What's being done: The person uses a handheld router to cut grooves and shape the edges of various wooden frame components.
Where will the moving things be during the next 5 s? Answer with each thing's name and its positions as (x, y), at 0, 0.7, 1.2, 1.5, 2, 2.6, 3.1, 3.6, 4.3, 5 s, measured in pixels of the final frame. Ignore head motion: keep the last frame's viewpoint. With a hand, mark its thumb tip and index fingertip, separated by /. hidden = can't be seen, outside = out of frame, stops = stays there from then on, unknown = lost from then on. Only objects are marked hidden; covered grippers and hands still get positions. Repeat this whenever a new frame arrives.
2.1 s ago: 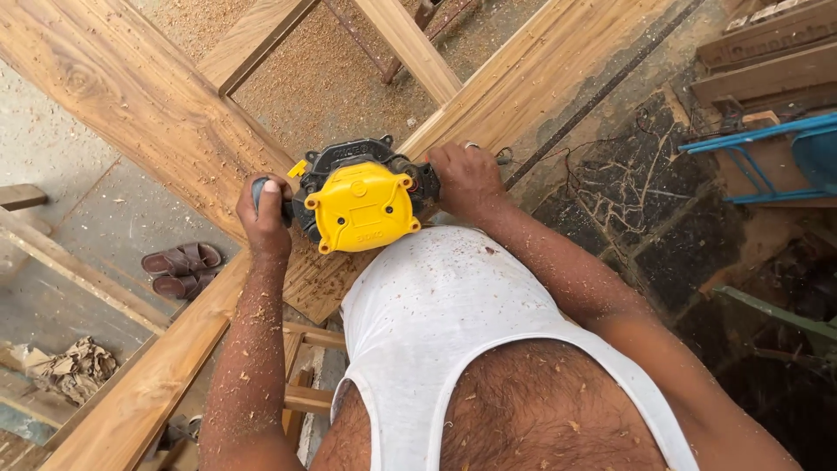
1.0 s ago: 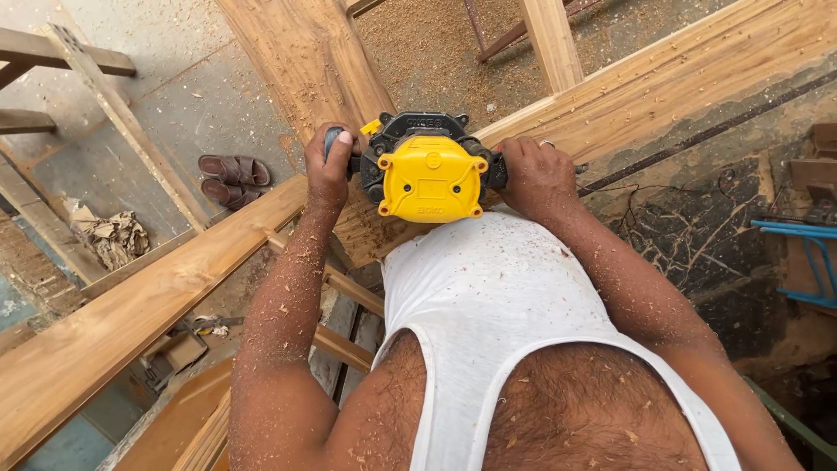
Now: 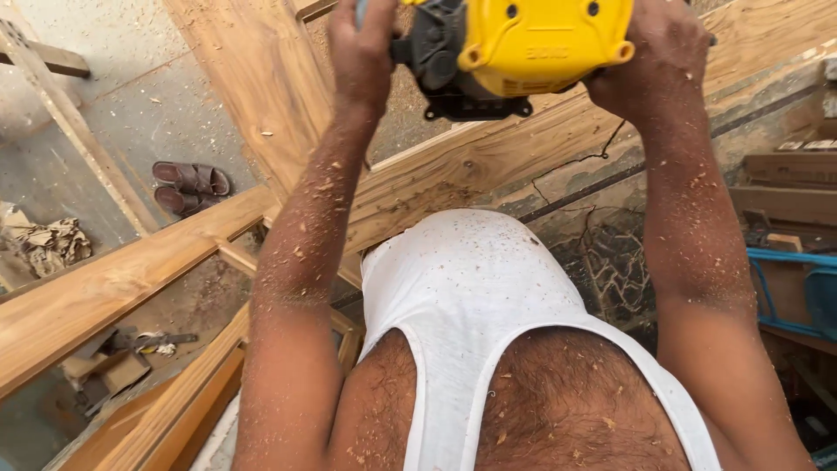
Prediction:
yellow and black handheld router: (517, 46) (621, 35) (554, 89) (536, 105) (530, 102) (532, 86) (530, 57) (525, 44) (521, 17) outside
left hand: outside/(387, 8) (524, 17)/(519, 25) (465, 99)/(458, 96) (448, 116)/(448, 121) (440, 107)/(441, 117) (439, 86)/(440, 97) (430, 60)/(431, 70) (425, 47)/(425, 62) (417, 23)/(419, 35) outside/(412, 7)
right hand: (589, 46)/(605, 23) (671, 25)/outside (606, 59)/(616, 37) (590, 77)/(607, 54) (584, 76)/(605, 57) (589, 60)/(609, 42) (575, 36)/(601, 15) (569, 32)/(604, 10) outside outside

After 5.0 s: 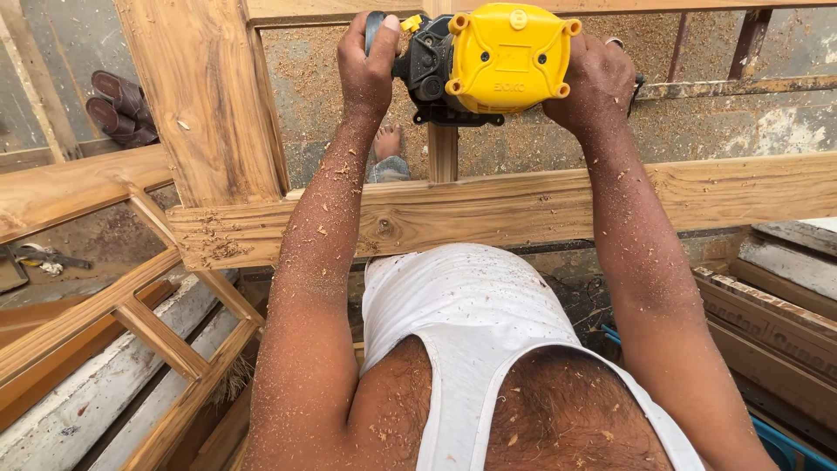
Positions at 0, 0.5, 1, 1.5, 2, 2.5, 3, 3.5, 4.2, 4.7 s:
yellow and black handheld router: (490, 64) (490, 49) (487, 37) (494, 27) (489, 20) (495, 11) (520, 21) (576, 25) (631, 29) (675, 35)
left hand: (389, 25)/(391, 38) (390, 9)/(393, 18) outside/(390, 4) outside outside outside outside outside outside outside
right hand: (550, 64)/(568, 61) (551, 55)/(568, 49) (545, 47)/(566, 40) (554, 39)/(574, 39) (570, 38)/(585, 34) (575, 43)/(589, 36) (592, 49)/(609, 41) (629, 48)/(650, 44) (666, 65)/(696, 50) (703, 72)/(734, 57)

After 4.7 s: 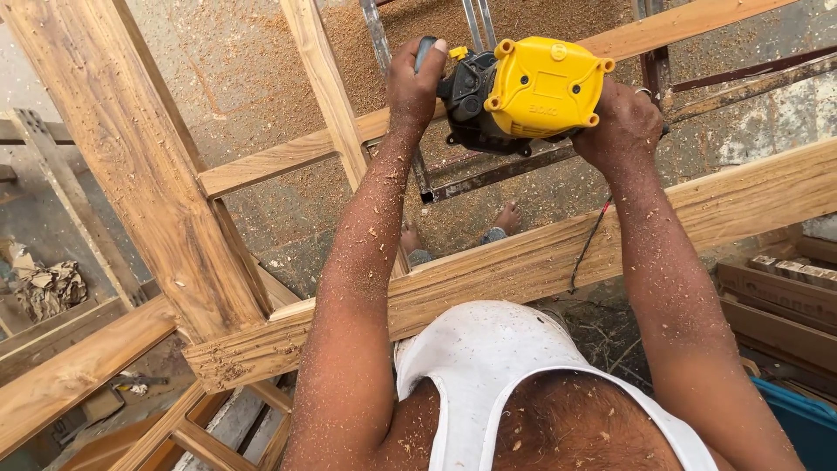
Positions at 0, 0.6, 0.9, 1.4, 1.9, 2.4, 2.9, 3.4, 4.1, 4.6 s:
yellow and black handheld router: (526, 94) (570, 87) (595, 86) (642, 76) (684, 63) (720, 36) (752, 15) outside outside outside
left hand: (438, 48)/(435, 62) (487, 34)/(482, 50) (514, 29)/(505, 46) (564, 11)/(552, 31) outside/(592, 16) outside outside outside outside outside
right hand: (572, 112)/(591, 95) (607, 111)/(628, 92) (630, 113)/(653, 97) (670, 110)/(693, 94) (714, 95)/(738, 83) (746, 68)/(774, 54) (779, 52)/(803, 36) (795, 44)/(834, 20) (824, 26)/outside outside

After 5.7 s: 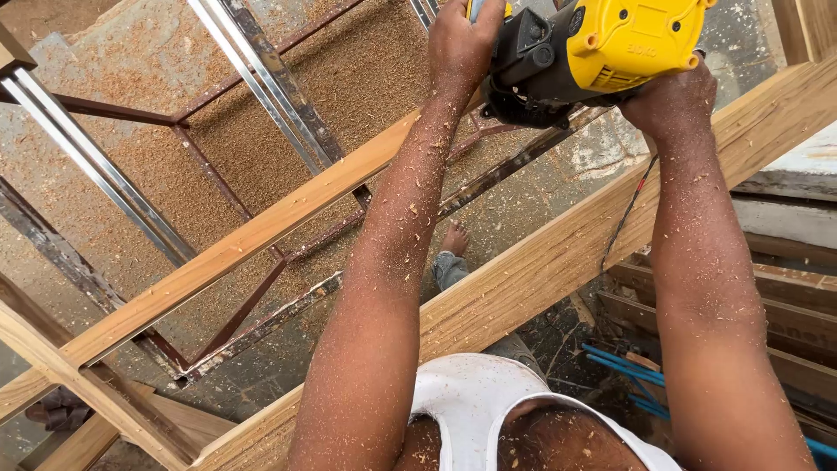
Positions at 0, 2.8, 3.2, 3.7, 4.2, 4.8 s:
yellow and black handheld router: (596, 52) (662, 26) (680, 62) (687, 100) (702, 143) (704, 155)
left hand: outside/(483, 22) outside outside (637, 15)/(615, 26) (661, 59)/(637, 69) (675, 70)/(647, 76)
right hand: (616, 87)/(637, 53) (657, 70)/(701, 39) (679, 101)/(721, 76) (681, 152)/(716, 133) (690, 191)/(728, 170) (687, 201)/(725, 179)

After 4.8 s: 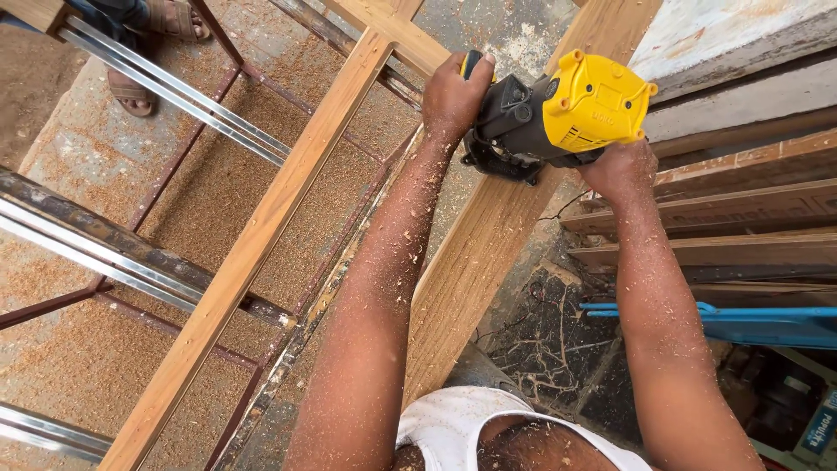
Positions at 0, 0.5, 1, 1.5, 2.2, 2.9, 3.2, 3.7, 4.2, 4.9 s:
yellow and black handheld router: (560, 114) (562, 114) (549, 121) (539, 132) (519, 156) (491, 190) (493, 207) (476, 200) (456, 216) (434, 264)
left hand: (488, 60)/(477, 71) (495, 56)/(484, 65) (486, 66)/(473, 71) (477, 79)/(468, 85) (458, 107)/(453, 108) (423, 151)/(417, 143) (430, 163)/(428, 167) (411, 158)/(405, 168) (385, 179)/(385, 190) (361, 233)/(362, 241)
right hand: (573, 157)/(595, 125) (573, 160)/(599, 135) (558, 165)/(586, 137) (549, 174)/(576, 143) (539, 191)/(563, 173) (517, 216)/(535, 192) (520, 236)/(537, 211) (506, 225)/(521, 203) (497, 236)/(506, 206) (471, 277)/(480, 249)

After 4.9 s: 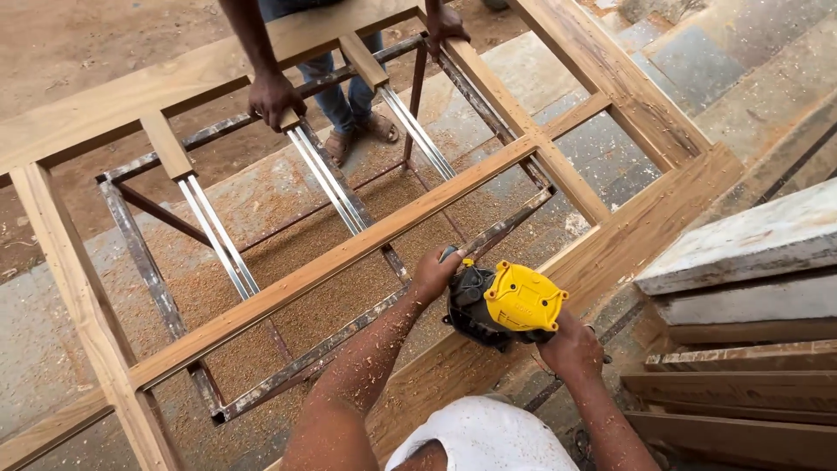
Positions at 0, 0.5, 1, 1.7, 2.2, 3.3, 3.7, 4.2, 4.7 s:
yellow and black handheld router: (506, 304) (498, 311) (477, 323) (459, 324) (459, 318) (383, 357) (356, 358) (330, 352) (314, 347)
left hand: (462, 253)/(457, 264) (449, 264)/(444, 269) (424, 279)/(423, 289) (406, 282)/(407, 291) (395, 290)/(395, 301) (318, 332)/(318, 341) (299, 328)/(301, 338) (277, 311)/(283, 319) (269, 299)/(275, 306)
right hand: (533, 328)/(548, 308) (524, 337)/(541, 319) (508, 345)/(519, 325) (502, 339)/(518, 325) (495, 345)/(506, 317) (419, 380)/(433, 349) (384, 380)/(397, 347) (355, 383)/(375, 361) (325, 384)/(351, 356)

